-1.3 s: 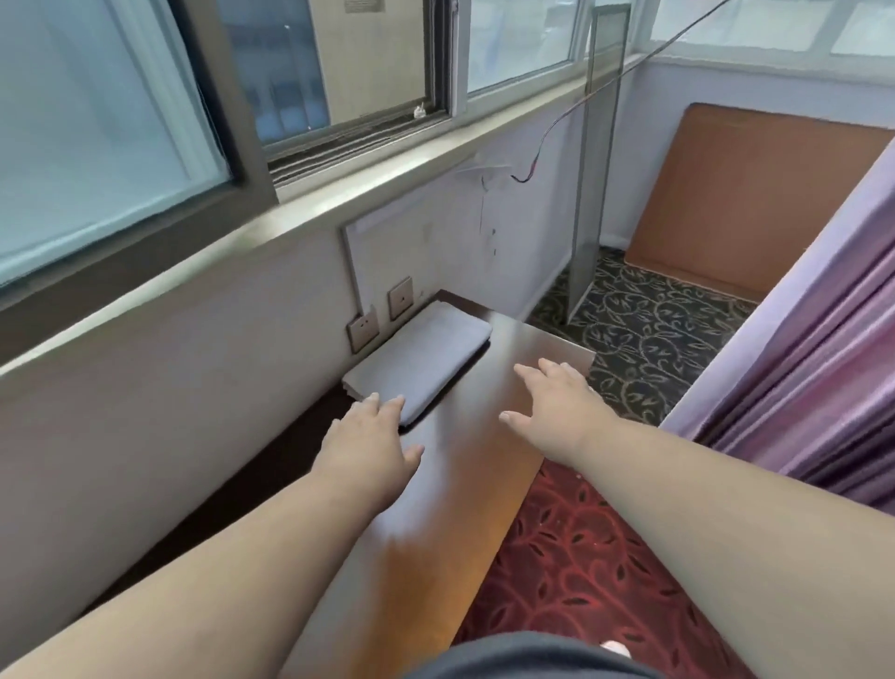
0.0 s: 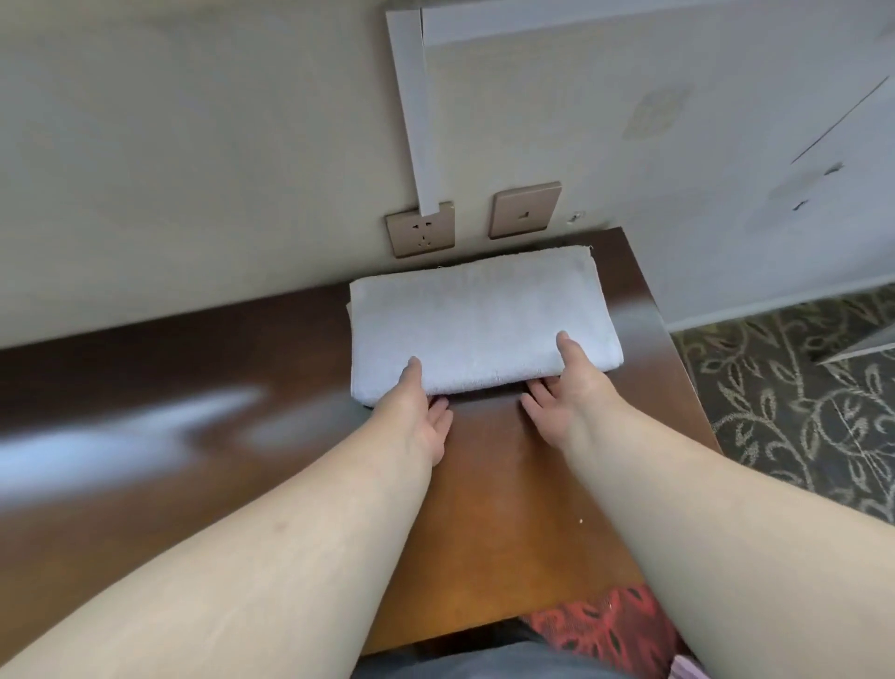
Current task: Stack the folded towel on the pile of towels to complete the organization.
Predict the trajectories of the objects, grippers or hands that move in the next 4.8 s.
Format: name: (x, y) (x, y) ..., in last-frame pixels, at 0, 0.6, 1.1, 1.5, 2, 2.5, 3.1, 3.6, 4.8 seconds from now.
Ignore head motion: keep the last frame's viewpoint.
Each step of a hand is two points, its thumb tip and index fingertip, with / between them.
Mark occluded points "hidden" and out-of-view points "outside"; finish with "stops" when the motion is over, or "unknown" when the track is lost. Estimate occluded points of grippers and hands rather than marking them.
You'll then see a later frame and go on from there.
folded white towel: (481, 322) (475, 307) (207, 361) outside hidden hidden hidden outside outside
left hand: (424, 353)/(422, 379) (390, 328)/(361, 319) (71, 396)/outside outside unknown
right hand: (550, 332)/(549, 350) (561, 316)/(583, 289) (335, 299)/(334, 241) unknown

